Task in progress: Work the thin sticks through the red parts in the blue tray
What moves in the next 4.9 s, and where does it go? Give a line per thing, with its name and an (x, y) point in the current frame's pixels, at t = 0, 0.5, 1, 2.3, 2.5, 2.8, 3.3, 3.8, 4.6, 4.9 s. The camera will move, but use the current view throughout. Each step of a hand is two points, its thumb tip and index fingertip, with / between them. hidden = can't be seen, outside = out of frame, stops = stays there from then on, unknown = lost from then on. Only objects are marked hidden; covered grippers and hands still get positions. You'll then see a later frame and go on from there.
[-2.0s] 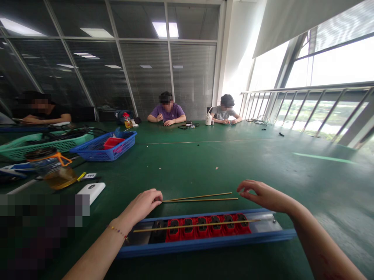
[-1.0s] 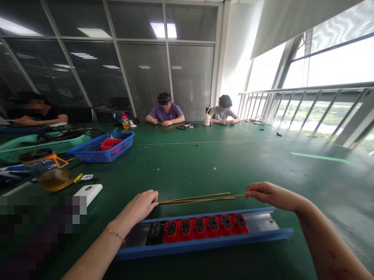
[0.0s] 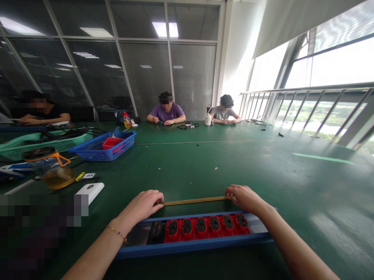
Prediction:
thin brass-colored stick: (193, 200) (195, 196) (199, 197) (194, 219) (193, 219) (197, 217) (195, 186) (194, 198) stops
thin brass-colored stick: (194, 201) (195, 197) (199, 198) (192, 223) (191, 223) (192, 223) (192, 223) (190, 220) (195, 203) (195, 202)
thin brass-colored stick: (194, 202) (195, 198) (199, 200) (193, 226) (192, 225) (192, 226) (196, 227) stops
left hand: (153, 199)/(153, 199) (150, 195)/(152, 197) (157, 191)/(156, 198) (146, 219)/(142, 222) (144, 217)/(140, 221) (147, 210)/(148, 217) (141, 185)/(144, 185) (151, 197)/(151, 199) (155, 200)/(151, 200) (154, 198)/(151, 200)
right hand: (224, 192)/(218, 191) (225, 193)/(221, 192) (229, 195)/(229, 199) (231, 216)/(230, 211) (230, 216)/(229, 212) (231, 217)/(229, 213) (237, 215)/(240, 215) (234, 205)/(231, 208) (219, 193)/(220, 195) (219, 187)/(219, 190)

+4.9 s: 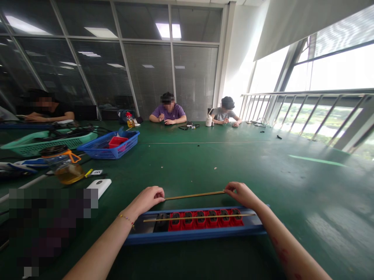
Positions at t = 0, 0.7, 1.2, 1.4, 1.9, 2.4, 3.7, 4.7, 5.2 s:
thin brass-colored stick: (195, 194) (200, 195) (200, 197) (198, 196) (200, 197) (199, 198) (207, 206) (200, 215) (201, 216)
thin brass-colored stick: (195, 196) (200, 196) (201, 198) (198, 197) (200, 198) (199, 199) (207, 207) (200, 217) (201, 218)
thin brass-colored stick: (198, 218) (197, 224) (200, 202) (198, 201) (200, 204) (199, 204) (208, 217) (201, 226) (201, 226)
left hand: (157, 193)/(155, 195) (157, 194)/(157, 195) (160, 196)/(156, 196) (159, 199)/(156, 196) (158, 197)/(156, 196) (157, 197)/(157, 196) (159, 204)/(165, 198) (154, 209)/(156, 210) (153, 210)/(155, 207)
right hand: (217, 185)/(217, 187) (230, 202)/(237, 213) (220, 185)/(225, 189) (220, 192)/(220, 188) (224, 191)/(222, 189) (224, 191)/(221, 188) (234, 195)/(235, 199) (226, 200)/(229, 205) (228, 199)/(231, 204)

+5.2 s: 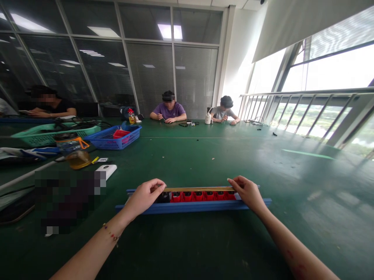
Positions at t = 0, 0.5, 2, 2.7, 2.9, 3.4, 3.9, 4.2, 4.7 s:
thin brass-colored stick: (198, 188) (194, 188) (193, 177) (193, 177) stops
thin brass-colored stick: (198, 190) (194, 191) (195, 190) (209, 179) (218, 172) (196, 178) stops
thin brass-colored stick: (198, 191) (194, 192) (194, 191) (194, 191) (194, 191) (194, 191) (194, 191) (194, 192) (205, 175)
left hand: (157, 181)/(158, 182) (152, 182)/(153, 184) (154, 173)/(154, 175) (154, 174)/(155, 175) (153, 174)/(154, 175) (158, 177)/(154, 176) (155, 175)/(154, 175) stops
right hand: (221, 175)/(224, 181) (221, 176)/(222, 183) (226, 182)/(226, 187) (243, 166)/(245, 176) (246, 164)/(246, 172) (219, 170)/(220, 171) (221, 172)/(220, 173) (227, 191)/(228, 190) (236, 163)/(234, 169)

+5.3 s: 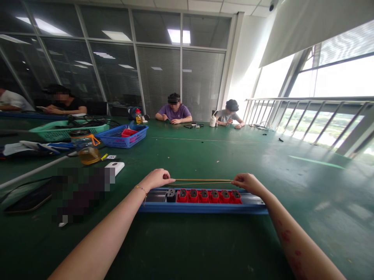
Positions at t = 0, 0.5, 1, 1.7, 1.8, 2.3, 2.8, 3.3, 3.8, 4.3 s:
thin brass-colored stick: (202, 180) (201, 180) (201, 181) (201, 181) (200, 181) (200, 180) (201, 174) (203, 186) (201, 190) (201, 191)
thin brass-colored stick: (202, 180) (201, 181) (201, 181) (201, 181) (200, 182) (200, 181) (201, 175) (203, 187) (201, 191) (201, 192)
thin brass-colored stick: (203, 182) (202, 182) (201, 183) (201, 182) (201, 182) (200, 181) (201, 175) (204, 189) (201, 192) (201, 194)
left hand: (166, 175)/(161, 176) (162, 175)/(161, 175) (162, 175)/(161, 175) (162, 176)/(162, 177) (162, 175)/(163, 177) (165, 173)/(165, 177) (161, 168)/(164, 172) (163, 179)/(161, 180) (161, 180)/(160, 179) (162, 182)/(161, 183)
right hand: (223, 177)/(227, 179) (229, 175)/(225, 174) (231, 177)/(225, 178) (228, 178)/(222, 176) (227, 178)/(220, 174) (221, 180)/(216, 175) (222, 173)/(218, 171) (228, 178)/(231, 181) (227, 183)/(231, 186) (226, 184)/(229, 186)

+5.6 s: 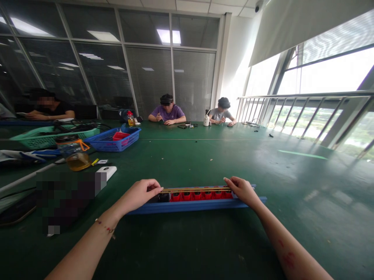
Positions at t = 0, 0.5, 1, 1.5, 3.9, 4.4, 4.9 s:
thin brass-colored stick: (193, 187) (192, 179) (189, 169) (193, 178) stops
thin brass-colored stick: (193, 189) (190, 190) (191, 189) (198, 185) (195, 180) stops
thin brass-colored stick: (193, 191) (190, 192) (190, 192) (190, 192) (201, 173) (194, 181) (192, 181)
left hand: (155, 183)/(153, 187) (144, 169)/(146, 167) (150, 165)/(150, 166) (156, 175)/(156, 175) (157, 177)/(157, 178) (159, 178)/(157, 178) (155, 177)/(158, 175)
right hand: (217, 176)/(223, 184) (220, 173)/(222, 180) (223, 179)/(225, 185) (228, 172)/(229, 178) (224, 161)/(223, 167) (213, 174)/(216, 176) (212, 175)/(208, 172)

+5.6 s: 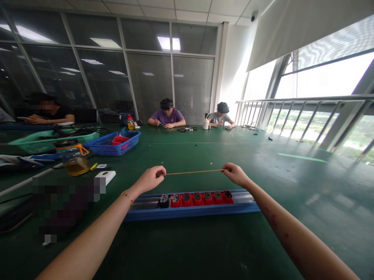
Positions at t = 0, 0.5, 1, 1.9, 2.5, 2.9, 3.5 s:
thin brass-colored stick: (194, 172) (196, 186) (195, 190) stops
thin brass-colored stick: (194, 172) (196, 187) (195, 191) stops
thin brass-colored stick: (194, 173) (196, 188) (195, 192) (196, 193) stops
left hand: (155, 172)/(158, 172) (158, 178)/(161, 177) (157, 182)/(158, 182) (158, 185)/(159, 189) (157, 186)/(157, 193) (156, 187)/(156, 194) (158, 185)/(159, 191)
right hand: (216, 167)/(213, 168) (221, 176)/(219, 177) (217, 179)/(221, 184) (219, 180)/(222, 186) (219, 182)/(220, 188) stops

